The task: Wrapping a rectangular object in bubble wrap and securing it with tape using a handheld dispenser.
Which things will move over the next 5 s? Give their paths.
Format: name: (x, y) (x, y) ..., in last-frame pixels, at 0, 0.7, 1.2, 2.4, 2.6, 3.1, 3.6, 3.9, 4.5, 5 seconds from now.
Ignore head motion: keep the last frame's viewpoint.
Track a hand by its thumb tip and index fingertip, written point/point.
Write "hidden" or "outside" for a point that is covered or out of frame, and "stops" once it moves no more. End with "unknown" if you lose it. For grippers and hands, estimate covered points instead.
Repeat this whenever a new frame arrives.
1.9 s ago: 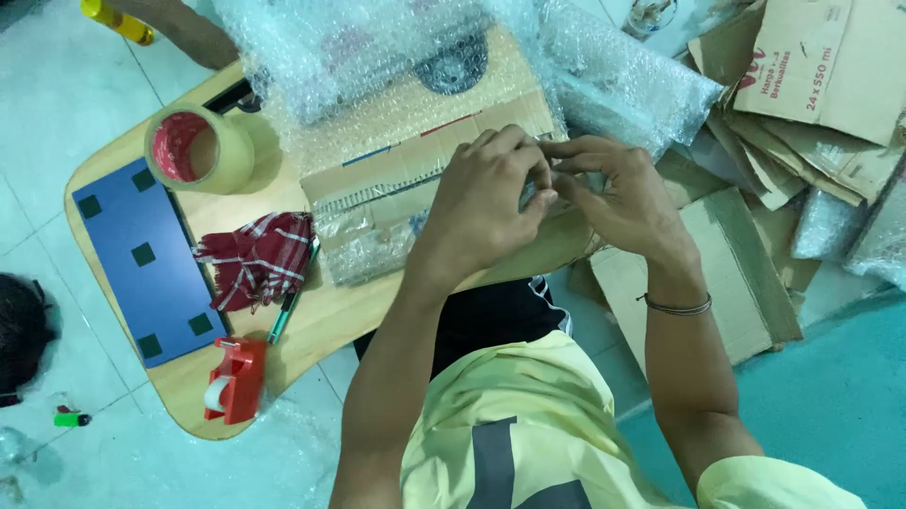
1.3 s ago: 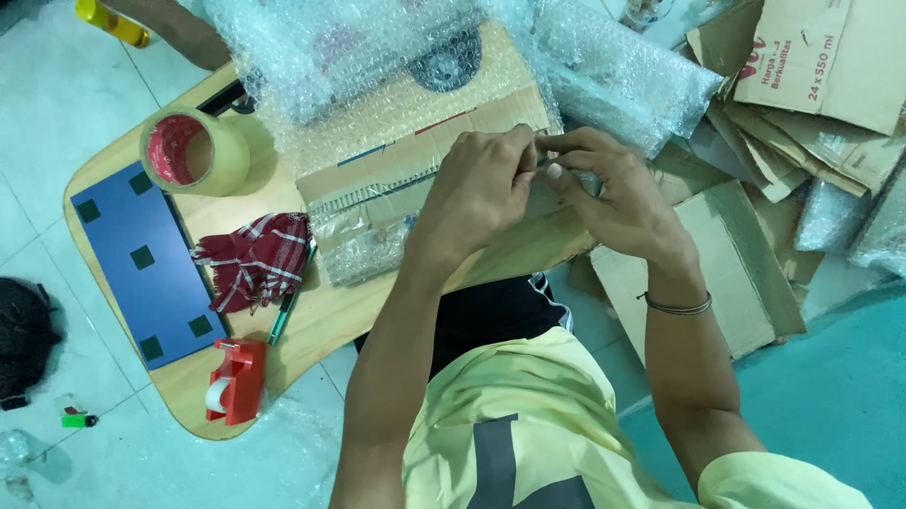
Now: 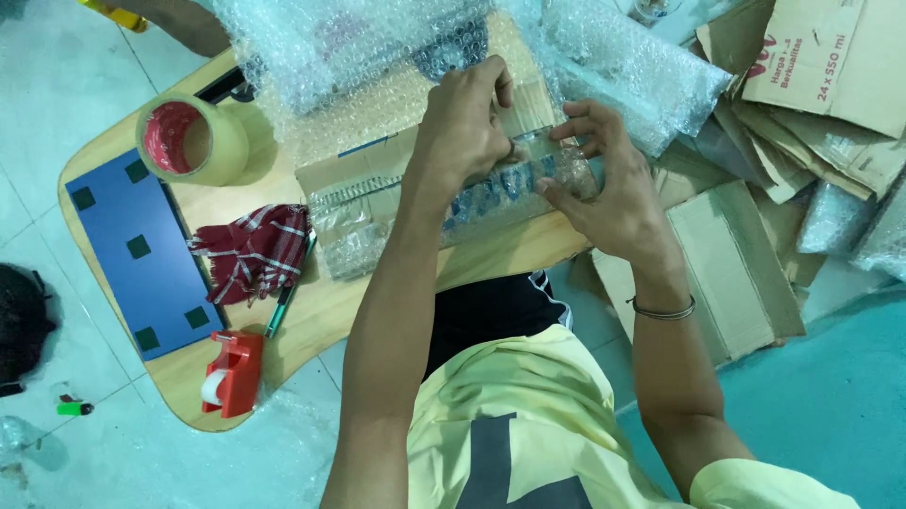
red tape dispenser: (232, 372) (232, 372) (232, 372) (349, 350) (386, 342) (400, 338) (394, 341) (398, 339) (394, 338) (409, 339)
flat rectangular cardboard package: (411, 191) (407, 188) (441, 186) (440, 175) stops
bubble wrap sheet: (394, 116) (402, 115) (389, 116) (421, 122) stops
left hand: (523, 152)/(503, 108) (541, 155)/(509, 113) (477, 133)/(453, 117) (356, 380)/(320, 346) (389, 371)/(372, 333) (389, 362)/(390, 332) (395, 350)/(386, 330) (397, 351)/(390, 329) (395, 347)/(386, 328) (408, 352)/(394, 324)
right hand: (543, 190)/(570, 106) (540, 188)/(571, 107) (485, 222)/(488, 193) (425, 353)/(429, 315) (418, 363)/(410, 315) (423, 354)/(440, 343) (446, 348)/(455, 346) (458, 336)/(466, 336) (457, 329)/(468, 333) (473, 326)/(487, 325)

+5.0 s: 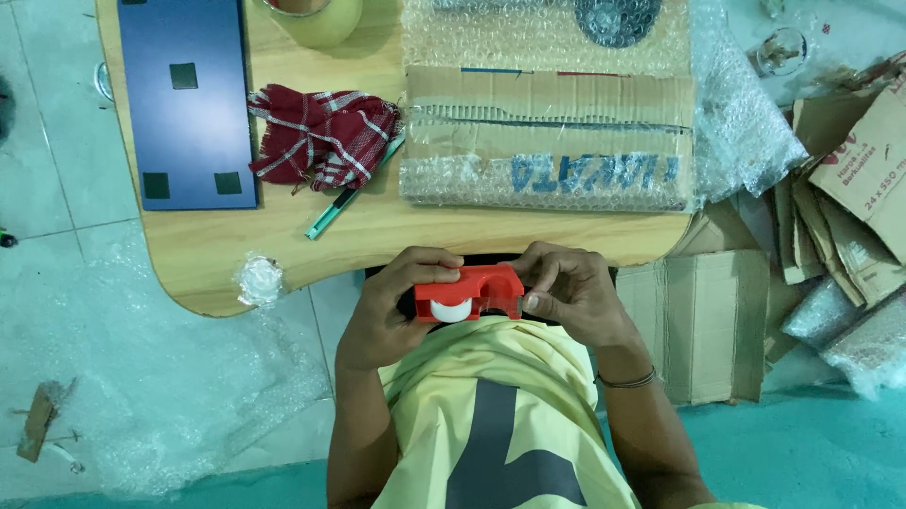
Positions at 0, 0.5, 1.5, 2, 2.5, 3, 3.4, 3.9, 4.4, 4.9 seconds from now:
red tape dispenser: (467, 293) (472, 297) (281, 259) (284, 249) stops
strip of clear tape: hidden hidden (532, 278) (529, 271) (542, 271) (501, 234) (591, 176) (598, 153) (585, 155) (585, 146)
left hand: (456, 305)/(461, 274) (468, 318)/(468, 279) (304, 279)/(251, 246) (352, 264)/(307, 230) (552, 259)/(545, 263) (512, 244)/(497, 227) (579, 171)/(592, 167) (598, 154)/(583, 160) (579, 154)/(577, 153) (584, 158)/(576, 108)
right hand: (525, 299)/(534, 302) (526, 296)/(544, 302) (544, 279)/(544, 250) (540, 280)/(606, 204) (539, 282)/(605, 210) (590, 228)/(616, 221) (584, 196)/(597, 198) (569, 202)/(591, 197) (568, 205)/(589, 197) (573, 206)/(596, 190)

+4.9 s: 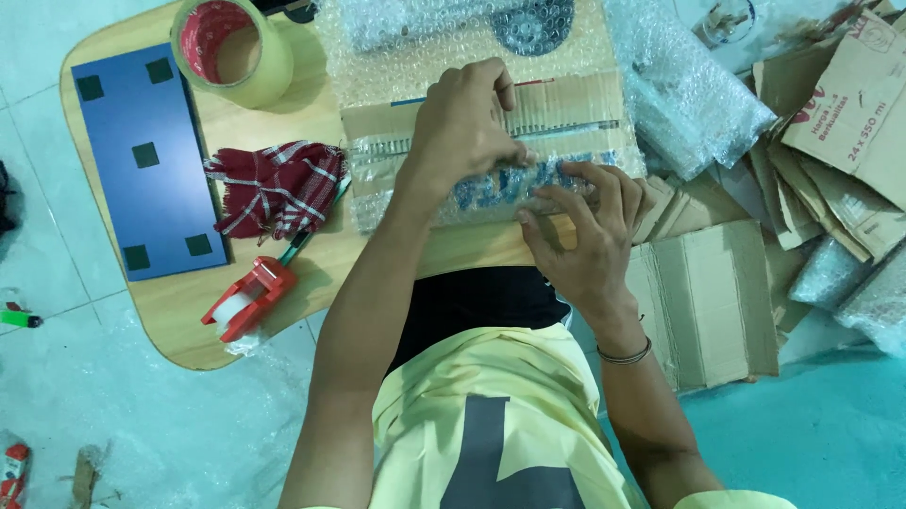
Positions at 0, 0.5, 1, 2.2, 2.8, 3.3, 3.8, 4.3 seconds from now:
flat rectangular cardboard package: (490, 153) (490, 152) (486, 153) (487, 153) (480, 150) (496, 193) (475, 88) (478, 135)
bubble wrap sheet: (478, 93) (479, 93) (477, 94) (471, 89) (467, 79) (464, 99) (467, 49) (475, 86)
left hand: (527, 162)/(507, 117) (522, 131)/(506, 104) (532, 128)/(510, 105) (443, 235)/(427, 139) (400, 221)/(404, 184) (382, 254)/(390, 209) (346, 63)/(356, 28) (380, 88)/(354, 41)
right hand: (523, 212)/(539, 194) (521, 211)/(541, 193) (519, 210)/(541, 192) (548, 227)/(570, 141) (565, 227)/(562, 117) (613, 240)/(587, 135) (592, 18)/(597, 6) (563, 70)/outside

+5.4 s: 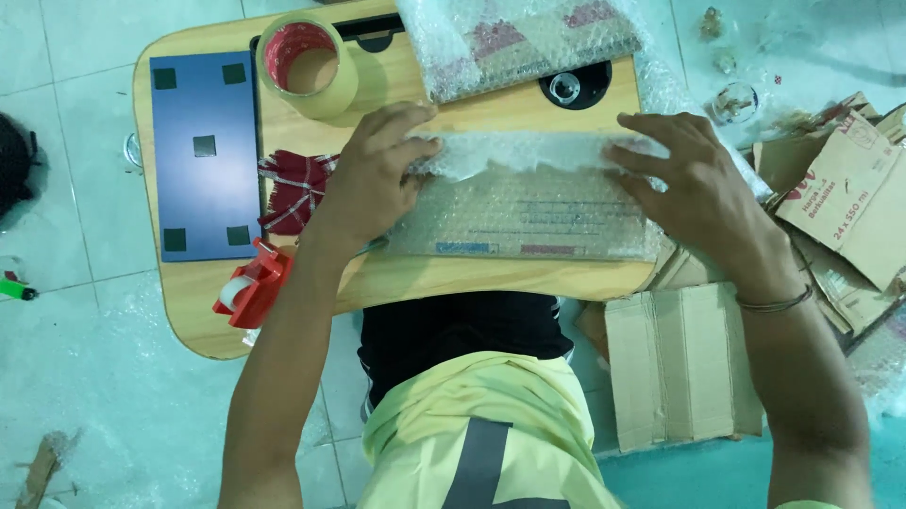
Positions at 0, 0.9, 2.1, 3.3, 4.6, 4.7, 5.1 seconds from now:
left hand: (416, 172)/(439, 147) (443, 198)/(463, 160) (458, 206)/(460, 200) (442, 223)/(442, 219) (412, 249)/(407, 240) (384, 265)/(381, 251) (295, 308)/(231, 263)
right hand: (620, 178)/(607, 155) (494, 233)/(507, 177) (492, 233)/(496, 179) (492, 233)/(493, 174) (514, 244)/(539, 219) (522, 256)/(542, 245) (517, 285)/(519, 283)

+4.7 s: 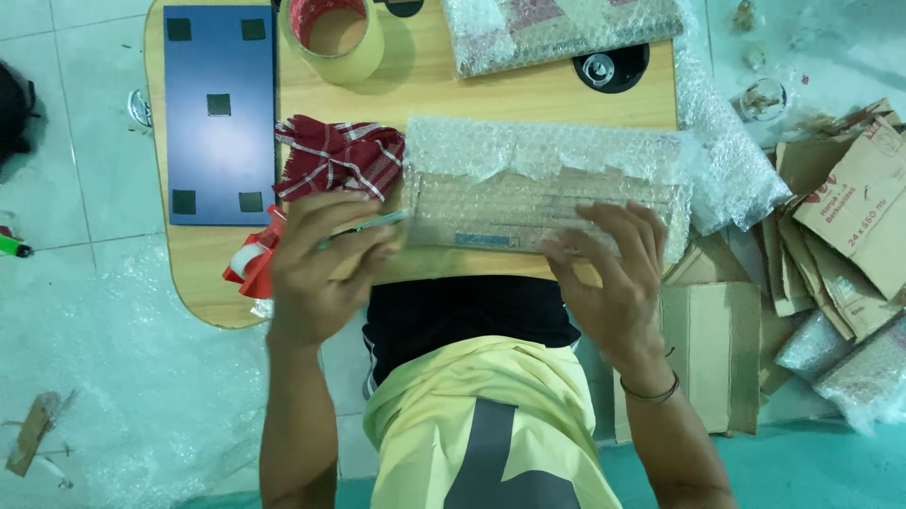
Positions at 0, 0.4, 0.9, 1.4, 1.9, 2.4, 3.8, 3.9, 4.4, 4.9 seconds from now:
red tape dispenser: (256, 257) (256, 257) (265, 254) (369, 281) (453, 302) (463, 303) (455, 312) stops
left hand: (398, 243)/(395, 228) (297, 283)/(231, 232) (305, 256)/(232, 223) (385, 286)/(365, 257) (440, 295)/(455, 273) (446, 297)/(466, 284) (461, 325)/(456, 289) stops
right hand: (538, 242)/(561, 231) (532, 271)/(535, 270) (519, 255)/(523, 251) (467, 302)/(470, 282) (453, 316)/(465, 291) (477, 315)/(487, 316) (507, 315)/(524, 320) stops

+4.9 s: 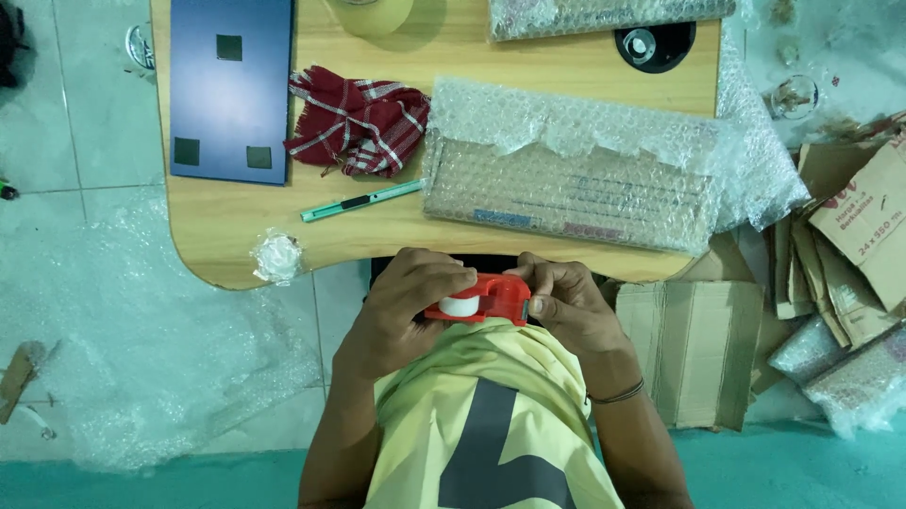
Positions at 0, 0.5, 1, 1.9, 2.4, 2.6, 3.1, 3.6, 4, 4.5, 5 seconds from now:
red tape dispenser: (478, 300) (453, 291) (272, 228) (256, 234) stops
strip of clear tape: hidden (533, 302) (536, 300) (499, 335) (399, 246) (433, 179) (466, 146) (470, 157) (472, 164) (468, 168) hidden
left hand: (476, 314)/(475, 277) (452, 298)/(443, 264) (296, 242)/(230, 208) (481, 325)/(495, 341) (399, 259)/(390, 257) (428, 183)/(430, 188) (467, 144)/(468, 147) (464, 156)/(469, 157) (469, 170)/(472, 169) (434, 215)/(460, 194) (485, 236)/(484, 141)
right hand: (525, 304)/(542, 312) (551, 298)/(540, 313) (540, 295)/(536, 283) (506, 353)/(493, 239) (517, 296)/(513, 236) (486, 228)/(503, 187) (475, 198)/(493, 151) (466, 197)/(490, 150) (476, 201)/(491, 151) (461, 200)/(494, 154) (471, 205)/(491, 156)

